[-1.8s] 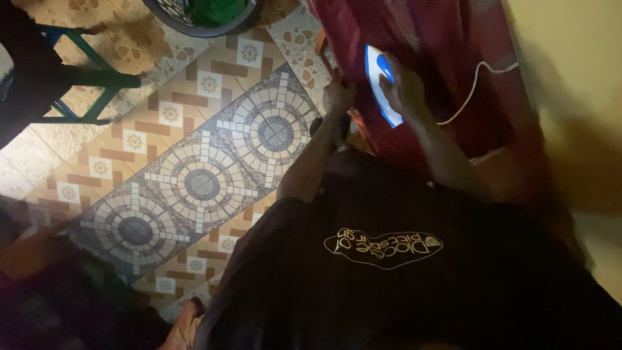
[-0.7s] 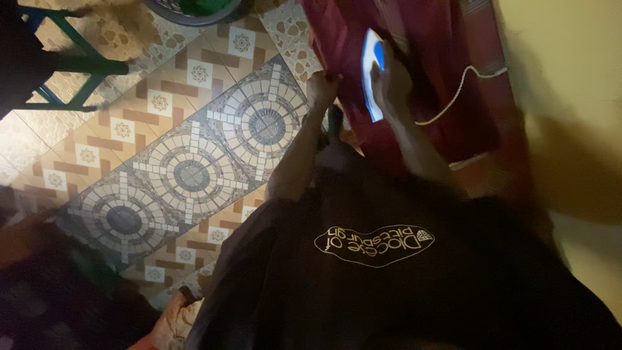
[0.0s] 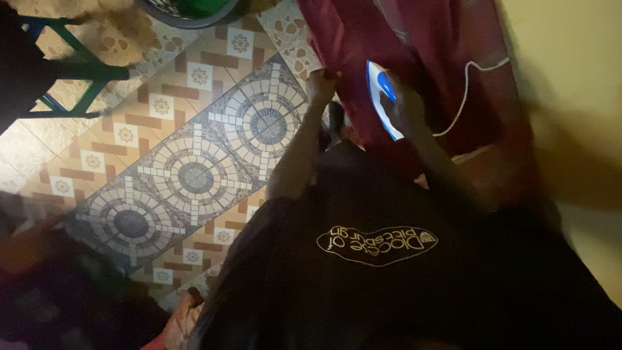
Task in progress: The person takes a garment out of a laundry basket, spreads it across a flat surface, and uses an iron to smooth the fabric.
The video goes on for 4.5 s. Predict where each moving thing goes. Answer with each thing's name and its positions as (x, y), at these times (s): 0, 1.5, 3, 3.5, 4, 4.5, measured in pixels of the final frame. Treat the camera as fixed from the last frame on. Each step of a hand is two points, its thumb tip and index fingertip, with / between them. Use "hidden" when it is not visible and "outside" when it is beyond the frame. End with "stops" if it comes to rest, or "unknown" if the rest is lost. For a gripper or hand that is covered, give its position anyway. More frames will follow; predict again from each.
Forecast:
blue and white iron: (385, 98) (364, 60) (357, 72) (357, 63) (372, 54) (354, 60)
maroon garment: (413, 78) (403, 71) (408, 91) (413, 90) (411, 89) (404, 90)
left hand: (341, 73)/(332, 75) (328, 52)/(319, 55) (329, 46)/(323, 49) (327, 51)/(322, 52) stops
right hand: (379, 90)/(387, 67) (359, 52)/(358, 28) (352, 70)/(354, 43) (353, 60)/(355, 31) (368, 46)/(378, 20) (348, 54)/(356, 27)

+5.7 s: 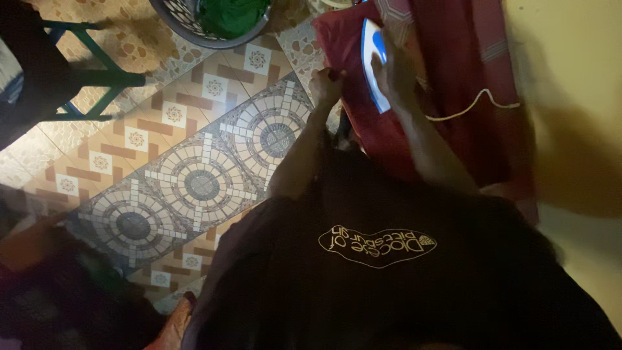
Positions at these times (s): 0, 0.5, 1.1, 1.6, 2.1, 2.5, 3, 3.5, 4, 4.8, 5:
blue and white iron: (375, 64) (382, 79) (365, 86) (374, 81) (362, 77) (359, 78) (385, 98) (371, 97) (366, 89) (378, 49) (385, 63)
maroon garment: (413, 97) (412, 96) (411, 97) (410, 97) (409, 96) (409, 96) (414, 91) (413, 81) (411, 70) stops
left hand: (345, 72)/(334, 77) (345, 71)/(331, 74) (343, 72)/(332, 76) (340, 70)/(328, 74) (339, 70)/(329, 74) (337, 70)/(330, 71) (345, 61)/(332, 60) (350, 80)/(342, 82) (352, 82)/(346, 84) (355, 80)/(346, 58) (365, 81)/(358, 51)
right hand: (371, 56)/(383, 29) (377, 73)/(389, 48) (361, 85)/(367, 59) (371, 76)/(382, 51) (357, 75)/(363, 51) (356, 74)/(363, 50) (379, 92)/(387, 68) (363, 91)/(370, 68) (361, 83)/(364, 60) (374, 37)/(389, 9) (382, 51)/(395, 24)

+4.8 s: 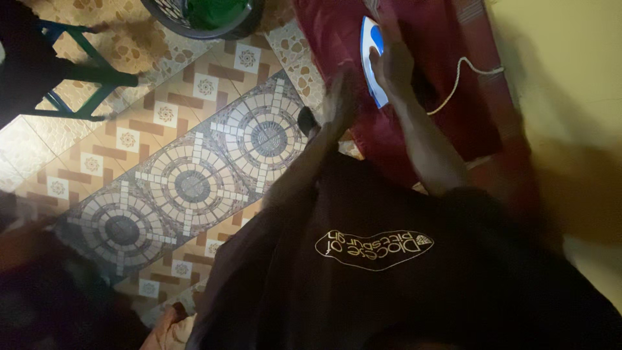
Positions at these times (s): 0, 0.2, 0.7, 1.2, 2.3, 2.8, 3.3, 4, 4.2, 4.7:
blue and white iron: (374, 60) (381, 74) (384, 91) (384, 104) (372, 103) (375, 110) (380, 97) (381, 55) (377, 49) (385, 83)
maroon garment: (403, 80) (403, 80) (403, 80) (403, 80) (392, 80) (389, 57) stops
left hand: (352, 89)/(343, 67) (362, 90)/(355, 61) (361, 89)/(350, 56) (360, 102)/(348, 71) (345, 124)/(339, 116) (346, 127)/(341, 118) (352, 120)/(352, 96) (358, 115)/(355, 94) (358, 114)/(355, 96) (359, 118)/(357, 99)
right hand: (370, 48)/(385, 22) (378, 62)/(391, 36) (381, 82)/(393, 58) (376, 99)/(384, 75) (368, 97)/(378, 75) (371, 105)/(381, 83) (377, 87)/(390, 66) (376, 47)/(388, 21) (372, 42)/(383, 13) (383, 77)/(392, 55)

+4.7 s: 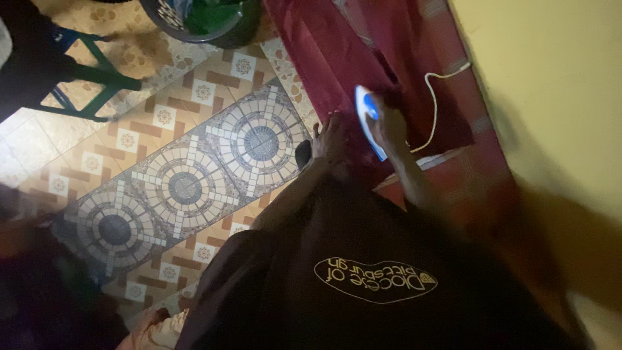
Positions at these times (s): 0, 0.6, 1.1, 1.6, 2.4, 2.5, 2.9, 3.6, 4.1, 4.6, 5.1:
blue and white iron: (370, 121) (363, 140) (353, 143) (369, 140) (381, 126) (381, 117) (390, 133) (380, 105) (378, 114) (382, 120) (392, 133)
maroon garment: (377, 86) (377, 93) (381, 95) (388, 102) (386, 95) (386, 98) (388, 98) (395, 96) stops
left hand: (346, 149)/(345, 130) (344, 148)/(345, 143) (341, 141)/(338, 142) (347, 134)/(331, 136) (346, 135)/(337, 139) (346, 135)/(337, 139) (347, 136)/(337, 138) (356, 132)/(359, 110) stops
right hand: (369, 115)/(378, 95) (360, 137)/(362, 118) (352, 142)/(353, 123) (367, 136)/(373, 115) (376, 116)/(386, 95) (376, 109)/(388, 89) (384, 123)/(398, 103) (373, 95)/(385, 74) (370, 103)/(378, 81) (375, 108)/(383, 85) (385, 125)/(395, 104)

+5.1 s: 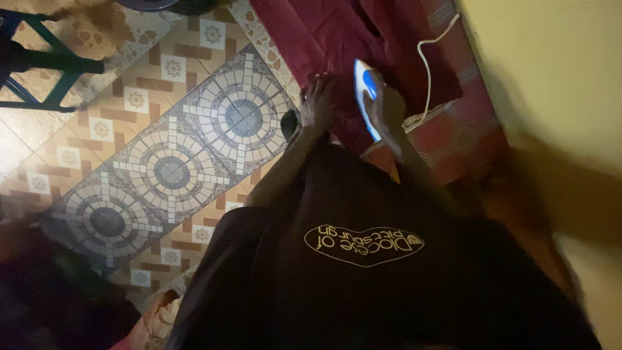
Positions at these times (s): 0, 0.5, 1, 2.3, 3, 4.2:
blue and white iron: (367, 97) (374, 113) (417, 16) outside stops
maroon garment: (366, 58) (366, 58) (366, 58) (380, 42) (381, 52) (376, 51)
left hand: (332, 106)/(332, 78) (335, 99)/(330, 72) (338, 94)/(331, 71) (334, 79)/(327, 71) (323, 66)/(320, 69) (347, 108)/(337, 116)
right hand: (361, 92)/(370, 68) (369, 109)/(382, 87) (414, 28)/(434, 2) (408, 6)/outside (371, 31)/(366, 8) (380, 79)/(391, 57)

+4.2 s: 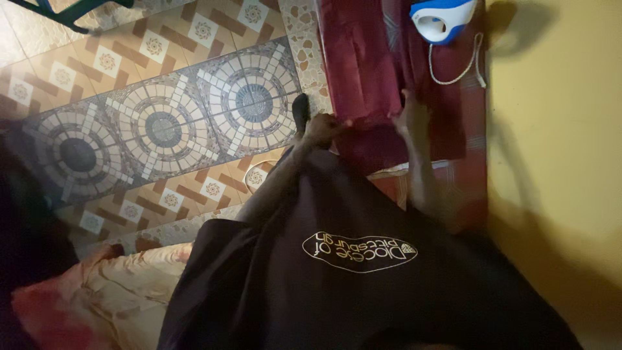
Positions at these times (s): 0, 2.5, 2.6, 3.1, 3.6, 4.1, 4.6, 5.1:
maroon garment: (392, 83) (395, 31) (400, 19) (404, 12) (397, 16) (396, 18) (404, 17) (398, 15)
left hand: (348, 125)/(336, 130) outside outside outside outside/(331, 1) outside outside outside
right hand: (386, 109)/(403, 92) outside outside outside outside outside (340, 2)/outside outside

